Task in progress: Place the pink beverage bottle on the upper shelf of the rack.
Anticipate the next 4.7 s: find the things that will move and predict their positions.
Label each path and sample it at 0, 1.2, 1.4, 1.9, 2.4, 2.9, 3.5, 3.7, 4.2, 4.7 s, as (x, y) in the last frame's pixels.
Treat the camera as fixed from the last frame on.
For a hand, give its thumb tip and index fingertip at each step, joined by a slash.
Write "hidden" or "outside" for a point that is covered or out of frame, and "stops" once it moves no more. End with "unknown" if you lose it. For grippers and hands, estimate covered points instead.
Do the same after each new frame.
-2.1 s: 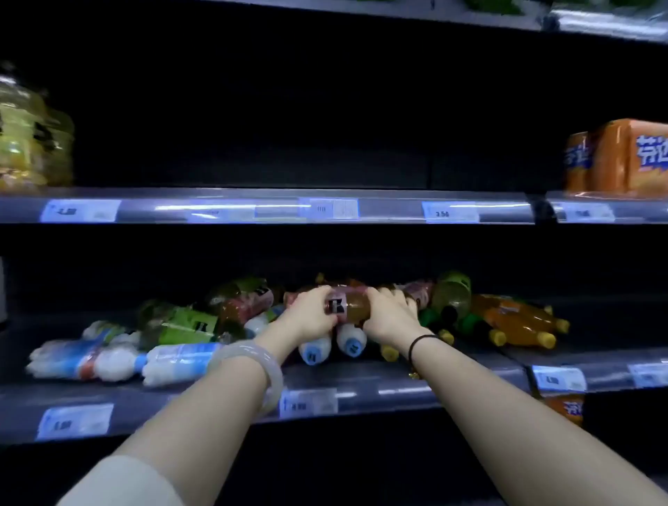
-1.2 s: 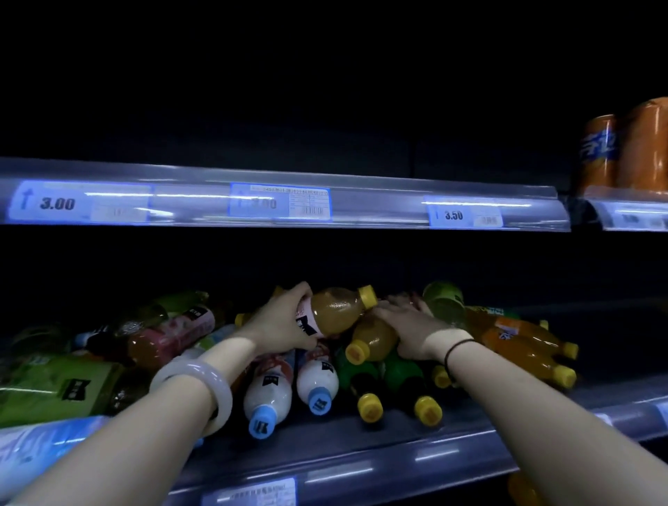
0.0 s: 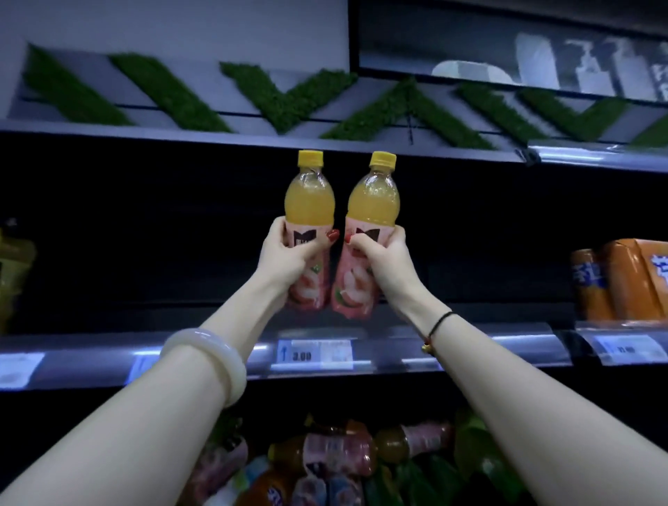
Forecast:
pink peach drink bottle: (309, 232) (300, 272) stops
pink peach drink bottle: (366, 235) (338, 270) stops
pink peach drink bottle: (326, 455) (326, 455) (326, 455) (330, 443) (351, 432) (346, 436) (321, 279) (256, 225) (263, 271) (265, 277)
pink peach drink bottle: (413, 439) (413, 439) (413, 439) (413, 439) (415, 438) (395, 425) (410, 296) (417, 223) (384, 268) (378, 273)
left hand: (334, 237)/(313, 227) (338, 419)/(336, 413) (314, 465)/(325, 464) (340, 429)/(337, 434) (363, 427)/(351, 411) (366, 463)/(353, 420) (333, 308)/(319, 280) (276, 239)/(258, 223) (277, 266)/(265, 275) (282, 287)/(243, 255)
right hand: (350, 236)/(369, 228) (341, 407)/(339, 405) (346, 466)/(342, 435) (341, 463)/(349, 452) (403, 459)/(388, 417) (380, 448)/(393, 409) (385, 294)/(409, 266) (388, 216)/(421, 206) (360, 249)/(388, 254) (366, 287)/(396, 264)

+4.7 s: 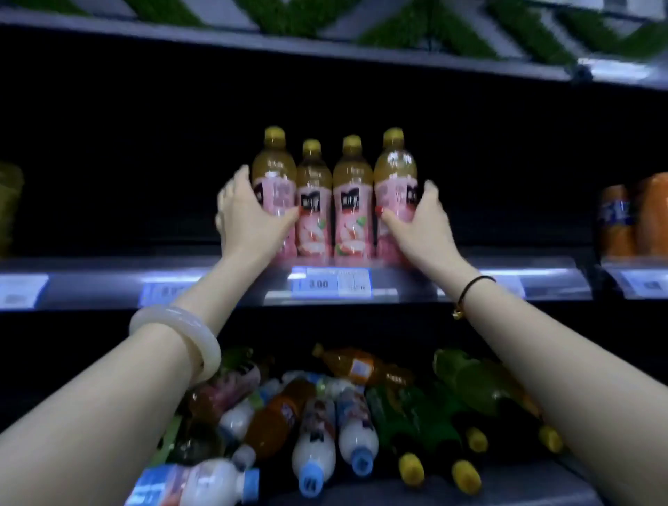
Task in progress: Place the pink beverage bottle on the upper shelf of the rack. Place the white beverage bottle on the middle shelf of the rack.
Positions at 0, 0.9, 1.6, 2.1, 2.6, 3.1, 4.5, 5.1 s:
white bottle with red label: (314, 440) (314, 441) (318, 387) (138, 380) outside outside outside outside
white bottle with red label: (356, 428) (351, 424) (355, 394) (184, 386) outside outside (16, 357) (16, 357)
white bottle with red label: (12, 487) (12, 487) (12, 487) (12, 487) (12, 487) (12, 487) outside outside
white bottle with green label: (34, 431) (34, 431) (34, 431) (34, 431) hidden hidden hidden (56, 434)
left hand: (294, 206)/(249, 170) (337, 469)/(320, 434) (345, 399)/(324, 372) (130, 437)/(149, 370) outside outside outside outside
right hand: (383, 209)/(415, 187) (357, 453)/(333, 417) (337, 408)/(341, 377) (165, 449)/(178, 373) outside outside outside (42, 452)/(81, 422)

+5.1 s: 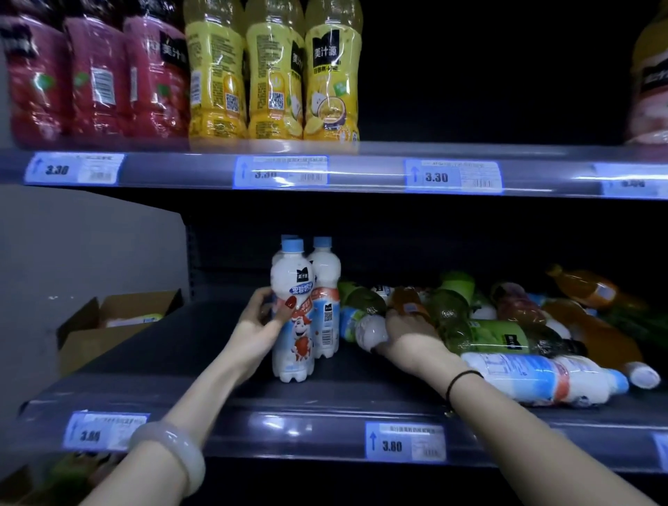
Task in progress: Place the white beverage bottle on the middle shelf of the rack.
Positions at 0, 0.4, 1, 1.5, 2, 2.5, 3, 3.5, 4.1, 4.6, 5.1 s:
white bottle with green label: (363, 327) (381, 326) (327, 311) stops
white bottle with red label: (543, 380) (543, 380) (543, 380) (543, 380) (528, 377) (519, 325) (518, 320) (516, 320) (515, 306) (388, 322) (392, 319)
white bottle with green label: hidden hidden hidden hidden (578, 326) (555, 325) (564, 323) (570, 299) (604, 260) (426, 258) (412, 302)
left hand: (299, 304)/(290, 294) (303, 323)/(297, 294) (295, 324)/(288, 296) (359, 315)/(330, 285) (591, 411)/(548, 352) (530, 304)/(528, 303) (530, 302)/(523, 298) (536, 302)/(520, 298) (541, 310)/(515, 283) (413, 311)/(384, 292) (409, 310)/(393, 295)
right hand: (377, 339)/(388, 319) (363, 236)/(376, 246) (311, 328)/(331, 302) (410, 318)/(410, 304) (614, 354)/(590, 354) (562, 338)/(547, 327) (573, 334)/(548, 315) (566, 253)/(570, 251) (583, 269)/(622, 228) (408, 270)/(431, 245) (400, 302)/(404, 271)

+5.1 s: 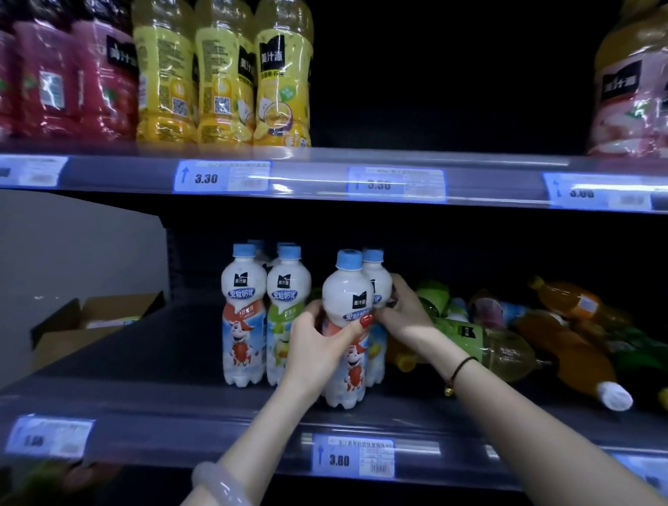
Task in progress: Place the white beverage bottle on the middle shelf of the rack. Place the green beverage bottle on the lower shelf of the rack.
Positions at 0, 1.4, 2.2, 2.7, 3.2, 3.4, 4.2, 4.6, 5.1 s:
white bottle with red label: (347, 329) (208, 309) stops
white bottle with green label: (376, 311) (333, 316) stops
large green drink bottle: (485, 347) (485, 347) (458, 340) (433, 325) (428, 324) (430, 324) (470, 336) outside outside
large green drink bottle: (431, 299) (431, 299) (431, 299) (445, 292) (460, 285) (466, 282) (574, 355) outside outside
left hand: (363, 320)/(350, 303) (225, 305)/(215, 292) (482, 374)/(465, 310) (489, 329)/(439, 312) (473, 330)/(430, 311) (474, 329)/(436, 310) (562, 362)/(524, 345) outside outside
right hand: (363, 311)/(370, 279) (353, 310)/(349, 301) (493, 352)/(472, 308) (461, 322)/(455, 312) (480, 296)/(469, 283) (463, 279)/(462, 277) (603, 272)/(575, 290) outside outside

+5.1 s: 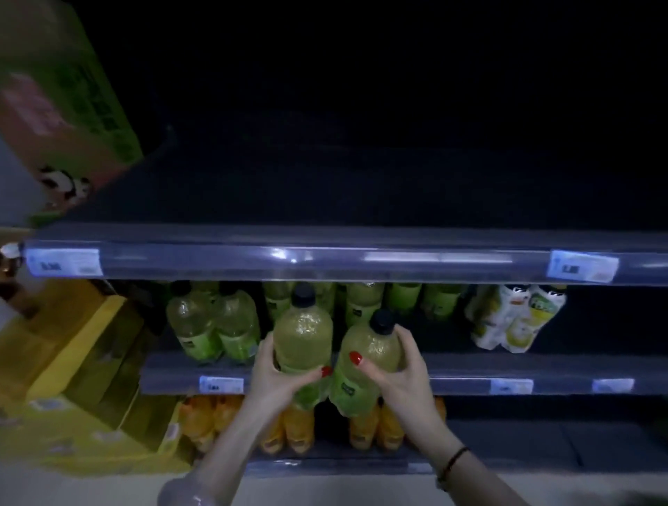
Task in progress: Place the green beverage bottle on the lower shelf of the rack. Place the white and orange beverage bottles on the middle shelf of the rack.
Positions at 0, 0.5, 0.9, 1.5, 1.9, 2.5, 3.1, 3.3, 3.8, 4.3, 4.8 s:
large green drink bottle: (303, 346) (301, 322) (301, 315) hidden hidden hidden hidden hidden hidden hidden hidden
large green drink bottle: (365, 365) (344, 318) (344, 315) hidden hidden hidden hidden hidden hidden hidden hidden
left hand: (333, 376)/(298, 328) (320, 341)/(299, 315) (320, 337)/(284, 321) outside outside outside outside outside outside outside outside
right hand: (351, 365)/(375, 329) (328, 324)/(350, 298) (327, 315)/(356, 300) outside outside outside outside outside outside outside outside

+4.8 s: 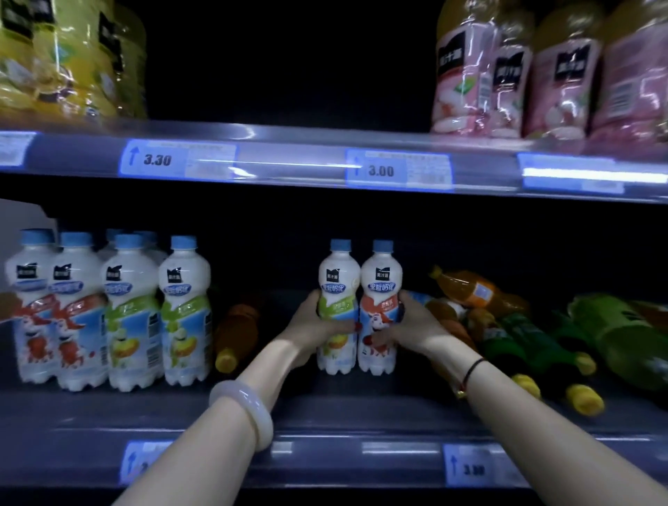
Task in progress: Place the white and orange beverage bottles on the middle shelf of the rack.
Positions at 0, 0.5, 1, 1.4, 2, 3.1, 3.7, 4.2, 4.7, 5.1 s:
white bottle with green label: (186, 311) (186, 311) (186, 311) (186, 311) (180, 292) (280, 301) stops
white bottle with green label: (338, 307) (364, 299) stops
white bottle with red label: (380, 308) (394, 314) stops
orange soda bottle with yellow cap: (236, 336) (236, 336) (256, 317) (285, 330) (292, 315) (292, 315) (305, 324) (316, 332) (325, 301) (330, 306)
large green drink bottle: hidden hidden hidden hidden hidden (200, 302) (233, 323) (231, 320) (242, 324) (246, 326)
left hand: (358, 330)/(344, 300) (333, 286)/(317, 282) (279, 343)/(271, 307) (291, 354)/(281, 318) (192, 317)/(202, 309) (227, 323)/(233, 318) (259, 234)/(233, 236) (261, 329)/(226, 304) (270, 335)/(238, 307) (274, 341)/(248, 310)
right hand: (367, 345)/(378, 307) (392, 308)/(412, 295) (268, 294)/(261, 293) (276, 303)/(272, 314) (200, 328)/(195, 322) (272, 323)/(290, 302) (277, 326)/(297, 303) (322, 347)/(339, 328) (341, 211)/(358, 218) (329, 257)/(360, 228)

